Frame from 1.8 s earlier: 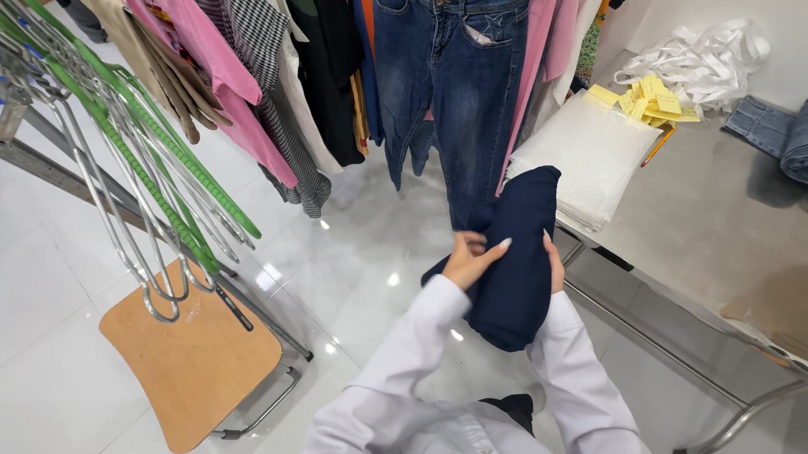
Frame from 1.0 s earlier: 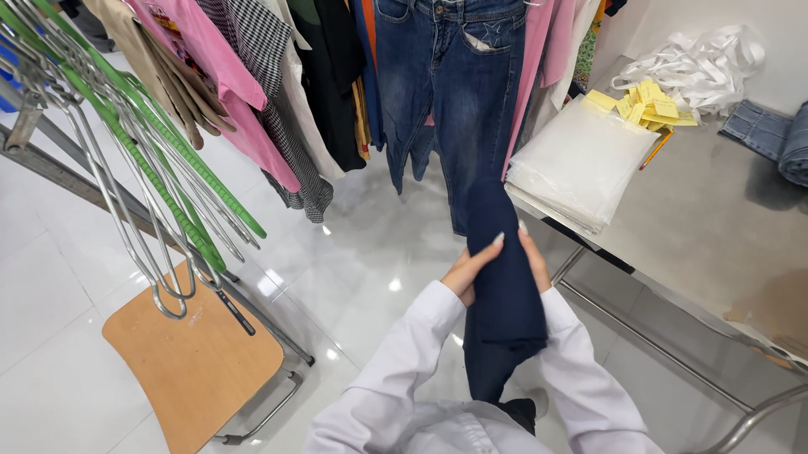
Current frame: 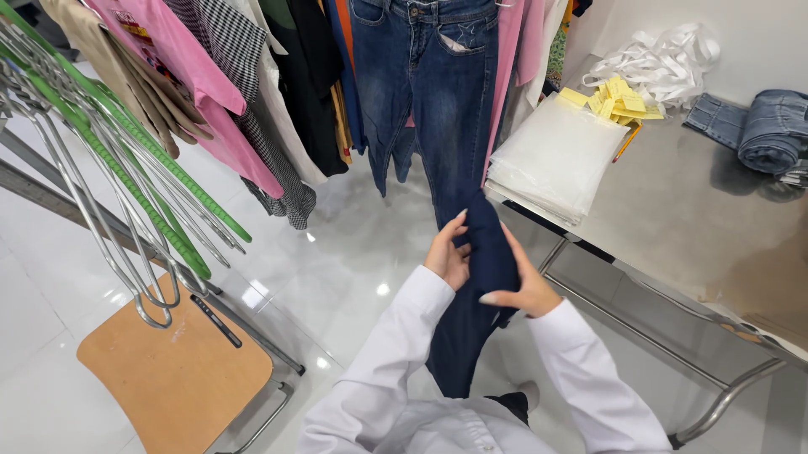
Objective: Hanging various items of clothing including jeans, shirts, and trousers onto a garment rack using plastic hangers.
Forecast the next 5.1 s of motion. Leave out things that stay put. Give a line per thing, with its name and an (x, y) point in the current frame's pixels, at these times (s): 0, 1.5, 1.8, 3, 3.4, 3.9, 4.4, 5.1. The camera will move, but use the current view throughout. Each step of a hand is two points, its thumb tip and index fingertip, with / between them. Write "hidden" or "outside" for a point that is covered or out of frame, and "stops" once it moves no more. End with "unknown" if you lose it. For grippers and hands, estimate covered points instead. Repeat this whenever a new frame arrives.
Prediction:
navy track pants with white stripes: (477, 284) (386, 284) (352, 317) (329, 300) (366, 309) (397, 301) (419, 314) (432, 308)
green plastic hanger: (162, 158) (162, 158) (162, 158) (233, 94) (433, 119) (542, 221) (557, 183) (465, 228)
left hand: (466, 218)/(469, 229) (304, 250)/(295, 245) (299, 262)/(304, 271) (302, 257)/(308, 270) (295, 243)/(300, 254) (368, 210)/(371, 219) (426, 237)/(417, 241) (370, 205)/(379, 211)
right hand: (483, 304)/(502, 223) (484, 212)/(476, 206) (368, 215)/(360, 220) (302, 185)/(312, 183) (474, 230)/(470, 229) (548, 225)/(538, 222) (565, 217)/(535, 248) (490, 240)/(497, 272)

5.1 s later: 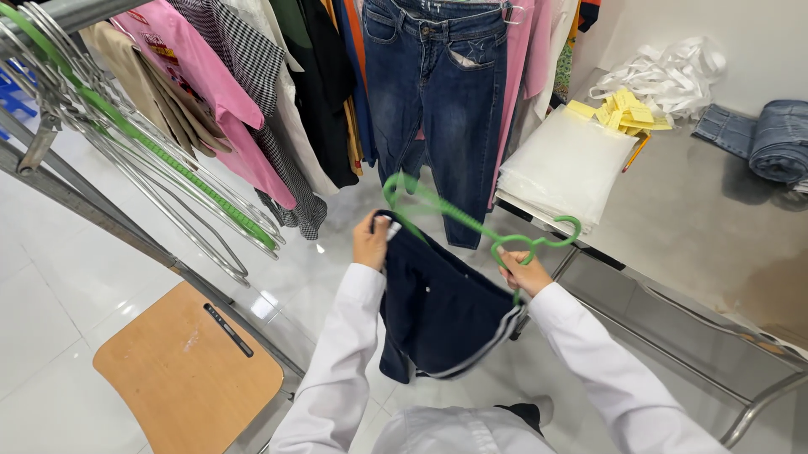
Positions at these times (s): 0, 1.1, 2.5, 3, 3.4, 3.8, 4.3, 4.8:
navy track pants with white stripes: (442, 309) (482, 295) (433, 83) stops
green plastic hanger: (473, 233) (494, 232) outside outside stops
left hand: (382, 212)/(390, 217) (442, 246)/(425, 215) (415, 69)/(422, 72) (413, 100)/(419, 101) (418, 134)/(424, 134) (489, 147)/(493, 150) (634, 153)/(636, 156) (705, 160)/(703, 165)
right hand: (497, 246)/(505, 278) (510, 219)/(519, 235) (441, 10)/(448, 5) (484, 54)/(499, 27) (545, 110)/(544, 104) (680, 193)/(680, 189) (785, 244)/(778, 244) (769, 201)/(752, 218)

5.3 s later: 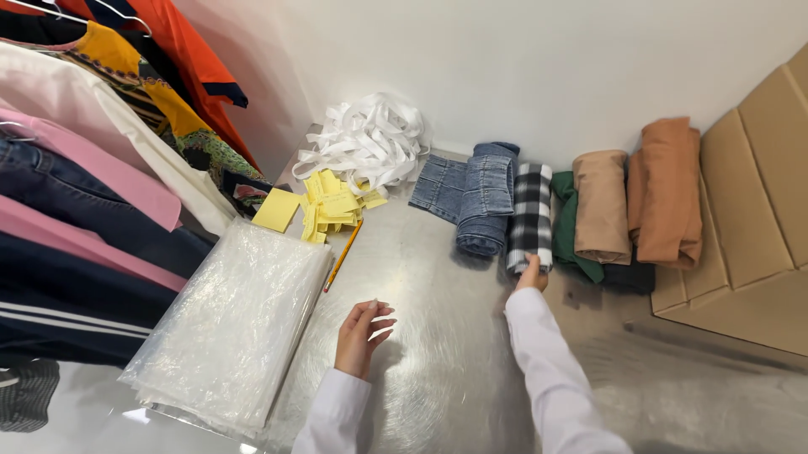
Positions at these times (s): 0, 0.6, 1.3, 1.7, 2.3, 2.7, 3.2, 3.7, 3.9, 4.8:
black and white plaid trousers: (530, 217) (448, 301) outside outside outside outside outside outside outside outside
left hand: (375, 304)/(381, 308) (436, 317)/(436, 303) (244, 443)/(262, 417) outside outside outside outside outside outside outside
right hand: (530, 255)/(529, 260) (494, 364)/(507, 337) (249, 436)/(275, 406) outside/(221, 453) outside outside (328, 453)/(354, 441) (384, 425)/(416, 410) outside/(364, 450) outside

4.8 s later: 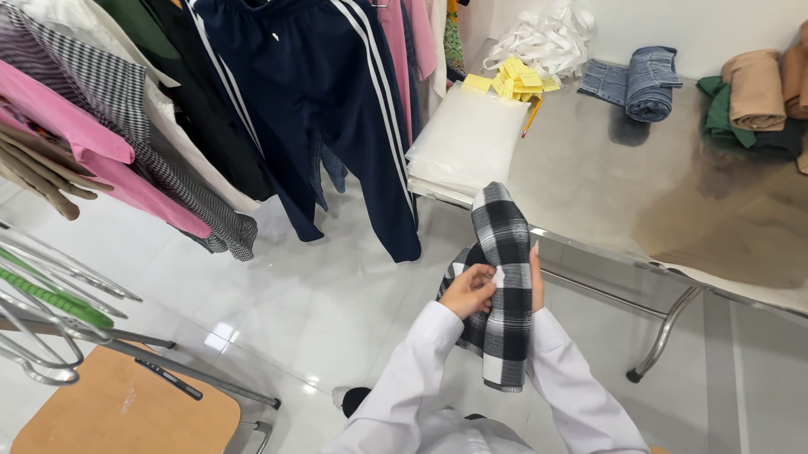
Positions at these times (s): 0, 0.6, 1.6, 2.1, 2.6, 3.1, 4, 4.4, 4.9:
black and white plaid trousers: (501, 284) (493, 286) (458, 305) (461, 285) (382, 308) (237, 380) (232, 345) (239, 322) (333, 320)
silver wire hanger: hidden hidden hidden hidden hidden hidden (112, 201) (123, 170) (255, 176)
left hand: (496, 286)/(495, 273) (485, 259)/(488, 270) (466, 253)/(458, 232) (379, 268)/(367, 250) (313, 272)/(311, 267) (222, 312)/(216, 308) (211, 306)/(214, 300) (214, 297)/(221, 292) (286, 276)/(298, 276)
right hand: (531, 246)/(493, 256) (540, 248)/(507, 244) (470, 270)/(474, 229) (521, 214)/(516, 221) (427, 238)/(414, 251) (175, 337)/(162, 311) (206, 228)/(216, 230) (221, 186)/(231, 209) (389, 237)/(391, 255)

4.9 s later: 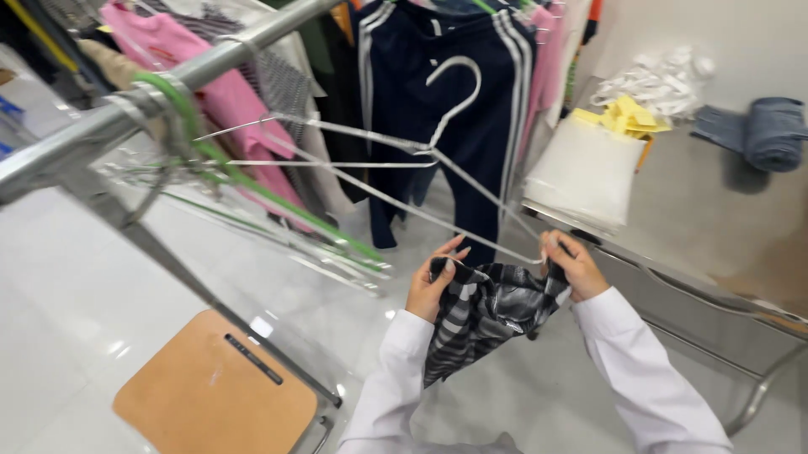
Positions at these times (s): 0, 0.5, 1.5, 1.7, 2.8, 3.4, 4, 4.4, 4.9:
black and white plaid trousers: (490, 309) (534, 344) (554, 302) (580, 317) (526, 263) (452, 164) (434, 112) (479, 147) (479, 147)
silver wire hanger: (423, 170) (565, 203) (616, 280) (651, 270) (544, 175) (461, 52) outside (445, 5) (445, 5)
left hand: (456, 261)/(464, 263) (570, 277)/(566, 274) (543, 222)/(551, 225) (554, 241)/(559, 236) (463, 194)/(460, 182) (417, 89)/(412, 68) (427, 92)/(426, 91) (450, 100)/(454, 98) (560, 140)/(565, 141)
right hand: (549, 238)/(544, 256) (621, 262)/(588, 245) (615, 277)/(612, 285) (649, 269)/(654, 290) (542, 172)/(537, 172) (496, 81)/(488, 86) (482, 25)/(484, 21) (567, 57)/(569, 56) (759, 166)/(758, 164)

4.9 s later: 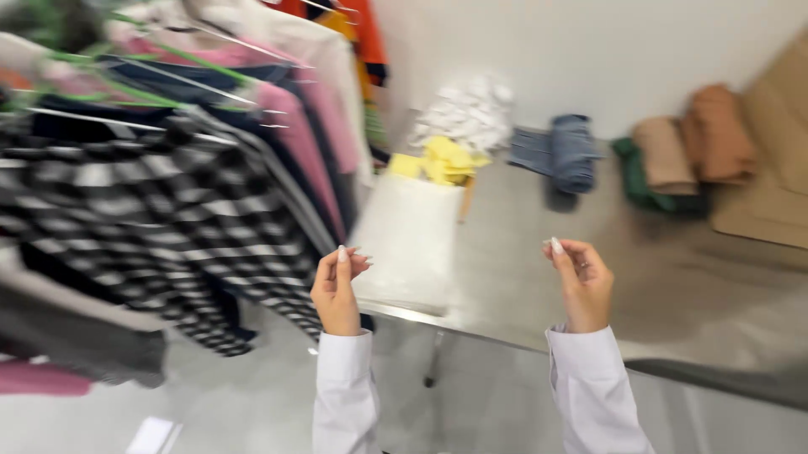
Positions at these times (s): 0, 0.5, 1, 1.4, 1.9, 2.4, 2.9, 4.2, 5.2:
rolled blue jeans: (566, 153) (566, 153) (566, 153) (569, 162) (566, 190) (554, 296) (554, 311) (578, 318) (593, 334)
left hand: (342, 254)/(353, 250) (510, 264)/(513, 266) (550, 203)/(539, 214) (515, 200)/(518, 210) (507, 227)/(511, 239) (583, 345)/(538, 313) (508, 328)/(486, 323) (480, 309)/(463, 301) (498, 351)/(489, 343)
right hand: (555, 247)/(555, 242) (641, 287)/(638, 284) (577, 216)/(581, 220) (560, 182)/(602, 180) (563, 215)/(598, 216) (573, 360)/(615, 340) (585, 373)/(616, 362) (601, 354)/(610, 328) (686, 375)/(736, 360)

